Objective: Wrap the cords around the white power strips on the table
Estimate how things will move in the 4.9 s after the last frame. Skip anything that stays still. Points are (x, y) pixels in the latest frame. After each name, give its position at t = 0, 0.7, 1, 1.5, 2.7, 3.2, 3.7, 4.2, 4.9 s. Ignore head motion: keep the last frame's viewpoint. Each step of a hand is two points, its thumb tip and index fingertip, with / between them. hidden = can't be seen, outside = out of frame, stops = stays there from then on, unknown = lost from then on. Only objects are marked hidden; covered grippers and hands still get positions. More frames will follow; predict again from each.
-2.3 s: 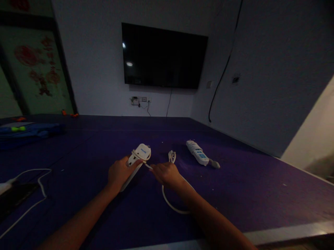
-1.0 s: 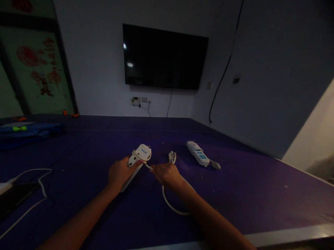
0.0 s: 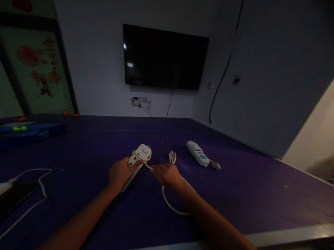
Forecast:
white power strip with blue logo and cord: (134, 166) (134, 166) (134, 166) (134, 166) (134, 166) (136, 166) (143, 172) (144, 172) (146, 178)
left hand: (141, 161)/(132, 165) (142, 160)/(133, 165) (141, 160)/(132, 165) (141, 161)/(132, 166) (141, 160)/(132, 166) (143, 164)/(133, 159) (152, 190)/(143, 161) (153, 179)/(142, 166) (152, 190)/(145, 168)
right hand: (151, 171)/(152, 169) (151, 171)/(152, 168) (151, 171)/(152, 168) (151, 171)/(152, 168) (151, 171)/(152, 168) (149, 174)/(154, 174) (148, 179)/(154, 172) (149, 179)/(153, 167) (156, 166)/(160, 161)

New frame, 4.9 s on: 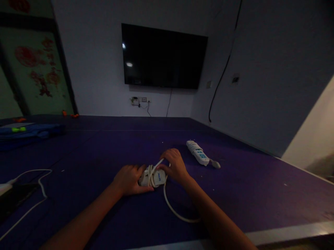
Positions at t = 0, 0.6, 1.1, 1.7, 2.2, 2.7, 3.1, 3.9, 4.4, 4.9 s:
white power strip with blue logo and cord: (146, 178) (149, 186) (150, 182) (133, 160) (127, 159) (134, 163) (133, 162) (135, 163) (140, 169) (138, 166)
left hand: (152, 189)/(145, 168) (156, 208)/(148, 176) (157, 206)/(149, 175) (140, 164)/(131, 153) (135, 156)/(124, 158) (143, 164)/(130, 162) (142, 165)/(129, 162) (142, 164)/(130, 162) (151, 180)/(138, 165) (147, 170)/(135, 162)
right hand: (156, 165)/(160, 161) (152, 170)/(154, 169) (154, 165)/(156, 167) (152, 168)/(151, 174) (150, 172)/(151, 173) (151, 172)/(151, 172) (153, 169)/(153, 168) (153, 170)/(153, 169) (152, 172)/(154, 171) (157, 164)/(153, 161)

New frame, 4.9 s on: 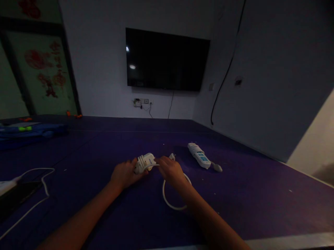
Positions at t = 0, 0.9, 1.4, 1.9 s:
white power strip with blue logo and cord: (139, 167) (141, 172) (148, 190) (150, 190)
left hand: (147, 171)/(136, 163) (147, 181)/(139, 165) (151, 210)/(150, 180) (154, 210)/(147, 185)
right hand: (158, 166)/(153, 162) (170, 156)/(167, 150) (165, 161)/(160, 156) (164, 161)/(160, 155)

